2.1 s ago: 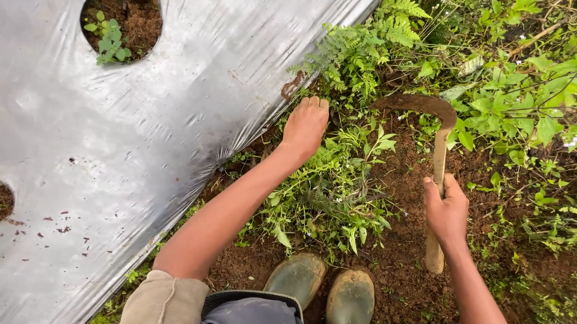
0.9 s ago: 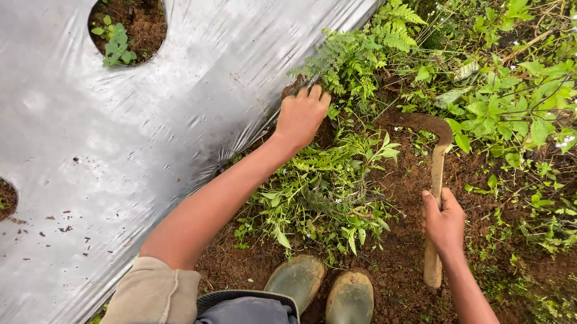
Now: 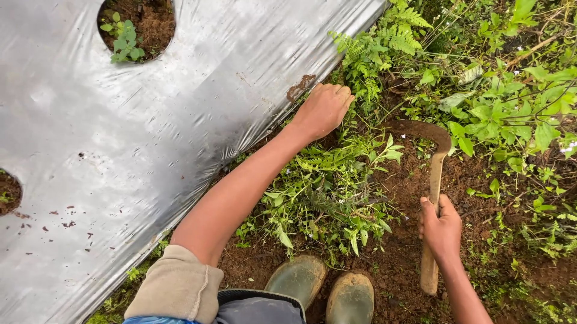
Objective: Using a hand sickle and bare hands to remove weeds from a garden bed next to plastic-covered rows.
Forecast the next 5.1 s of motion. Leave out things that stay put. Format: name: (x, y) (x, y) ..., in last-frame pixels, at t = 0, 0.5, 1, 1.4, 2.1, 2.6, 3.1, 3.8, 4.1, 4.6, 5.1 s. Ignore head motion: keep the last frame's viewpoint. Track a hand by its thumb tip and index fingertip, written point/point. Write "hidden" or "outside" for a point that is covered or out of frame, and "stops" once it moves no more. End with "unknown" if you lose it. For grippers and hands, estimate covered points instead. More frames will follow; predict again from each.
hand sickle with wooden handle: (435, 180) (435, 183) (435, 186) (433, 186) (432, 189) (431, 190) (431, 190) (434, 194) stops
left hand: (352, 100)/(345, 104) (365, 138)/(351, 137) (314, 97)/(314, 93) (356, 144)/(348, 151) (337, 154)/(334, 154) (356, 142)/(355, 116) (354, 125)/(358, 103) (339, 119)/(342, 115) (339, 121)/(352, 114) (357, 123)/(368, 107) (326, 127)/(337, 98)
right hand: (427, 201)/(424, 208) (428, 203)/(424, 209) (425, 205)/(420, 209) (424, 205)/(420, 210) (422, 207)/(418, 211) (421, 209)/(418, 209) stops

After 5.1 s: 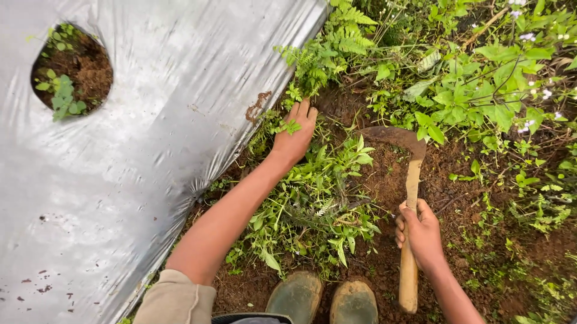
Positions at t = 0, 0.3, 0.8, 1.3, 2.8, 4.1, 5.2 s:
hand sickle with wooden handle: (412, 189) (402, 166) (388, 133) (385, 138) (379, 147) (385, 205) (380, 204)
left hand: (295, 137)/(300, 106) (301, 126)/(305, 111) (306, 128)/(311, 123) (308, 136)/(314, 131) (320, 173)/(323, 156) (341, 171)/(336, 162) (282, 134)/(285, 120)
right hand: (403, 208)/(403, 211) (392, 186)/(391, 185) (376, 158)/(373, 157) (372, 162)/(368, 162) (374, 168)/(373, 175) (383, 225)/(382, 220) (379, 225)/(381, 224)

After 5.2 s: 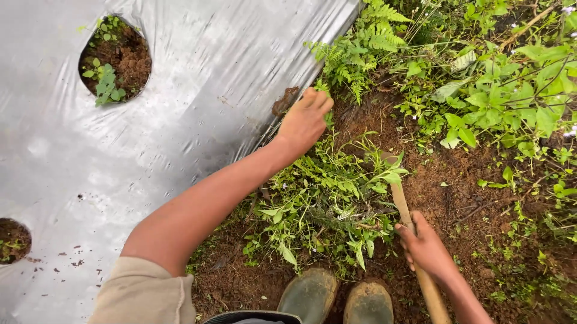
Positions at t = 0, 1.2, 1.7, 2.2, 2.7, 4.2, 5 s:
hand sickle with wooden handle: (402, 207) (400, 206) (402, 207) (401, 208) (399, 209) (400, 212) (483, 225)
small fern sprig: (326, 54) (326, 54) (322, 56) (321, 73) hidden hidden hidden
left hand: (305, 131)/(309, 117) (373, 127)/(372, 116) (330, 75)/(338, 41) (323, 76)/(317, 84) (364, 160)/(356, 164) (337, 138)/(330, 137) (427, 166)/(441, 152)
right hand: (401, 229)/(402, 228) (396, 230)/(397, 221) (397, 230)/(400, 214) (396, 231)/(395, 219) (396, 231)/(396, 217) (394, 233)/(394, 228) (463, 246)/(463, 243)

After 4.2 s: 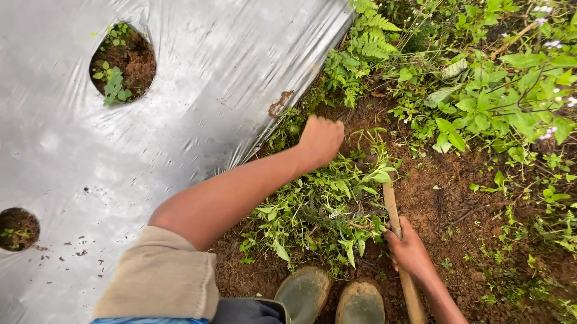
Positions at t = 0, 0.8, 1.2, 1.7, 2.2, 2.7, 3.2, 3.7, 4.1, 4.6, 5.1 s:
hand sickle with wooden handle: (393, 214) (471, 228) (533, 296) (501, 251) (502, 155) (484, 185) (472, 191) (506, 196) (477, 193) (468, 196) (489, 179)
left hand: (333, 141)/(326, 140) (418, 169)/(432, 156) (426, 146)/(442, 115) (437, 144)/(414, 122) (413, 133)/(405, 131) (416, 132)/(410, 127) (407, 134)/(406, 130) (404, 130)/(408, 126) (404, 131)/(406, 128) (405, 127)/(406, 127) (408, 129)/(411, 128)
right hand: (388, 234)/(387, 230) (452, 247)/(452, 245) (498, 311)/(499, 311) (477, 266)/(475, 263) (482, 168)/(480, 165) (458, 200)/(459, 196) (452, 207)/(454, 203) (464, 208)/(468, 203) (452, 211)/(453, 205) (444, 216)/(443, 212) (458, 202)/(459, 196)

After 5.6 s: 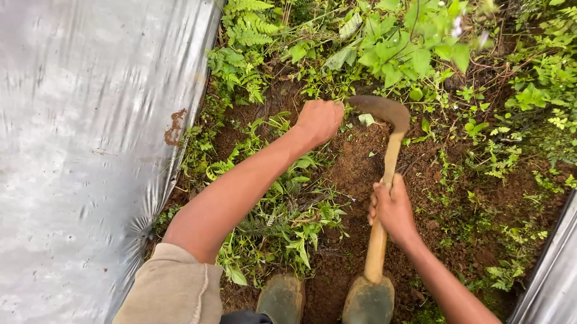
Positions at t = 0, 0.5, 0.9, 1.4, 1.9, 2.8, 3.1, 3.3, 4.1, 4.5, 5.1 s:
hand sickle with wooden handle: (390, 164) (399, 175) (397, 174) (411, 171) (408, 152) (438, 151) (439, 148) (436, 142) (418, 138) (446, 118) (522, 116)
tall leafy weed with pale flowers: (415, 40) (415, 40) (415, 40) (415, 40) (415, 40) (415, 40) (362, 28) (335, 28) (309, 63) (306, 69) (305, 72)
left hand: (332, 116)/(335, 111) (339, 126)/(327, 116) (328, 122)/(330, 116) (328, 118)/(329, 116) (315, 134)/(312, 128) (362, 114)/(384, 100) (349, 92)/(375, 68) (350, 87)/(360, 71) (352, 99)/(347, 93) (347, 98)/(347, 89) (344, 97)/(343, 100)
right hand: (384, 181)/(381, 178) (381, 201)/(379, 196) (382, 200)/(381, 196) (392, 197)/(390, 192) (386, 179)/(384, 174) (412, 177)/(414, 174) (413, 173)/(417, 173) (414, 167)/(417, 168) (403, 168)/(402, 163) (432, 147)/(429, 144) (443, 149)/(451, 145)

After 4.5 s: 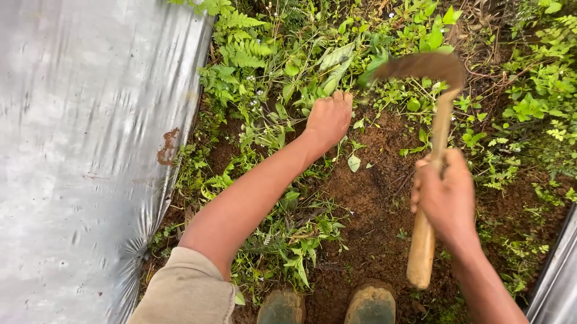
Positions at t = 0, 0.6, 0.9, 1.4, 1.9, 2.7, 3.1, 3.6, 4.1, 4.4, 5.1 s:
hand sickle with wooden handle: (440, 135) (517, 134) (453, 137) (497, 127) (510, 139) (413, 152) (420, 150) (434, 145) (421, 139) (396, 161) (393, 165)
left hand: (341, 110)/(341, 101) (338, 109)/(337, 112) (341, 118)/(337, 110) (340, 118)/(337, 113) (343, 113)/(337, 117) (325, 155)/(319, 161) (353, 134)/(338, 109) (330, 105)/(327, 101) (327, 117)/(326, 119) (325, 124)/(323, 127) (317, 145)/(314, 151)
right hand: (427, 165)/(424, 161) (439, 166)/(446, 163) (427, 179)/(424, 167) (439, 172)/(445, 152) (430, 175)/(453, 148) (403, 189)/(400, 182) (410, 189)/(408, 182) (422, 176)/(419, 169) (401, 169)/(398, 161) (389, 189)/(384, 186) (386, 193)/(381, 189)

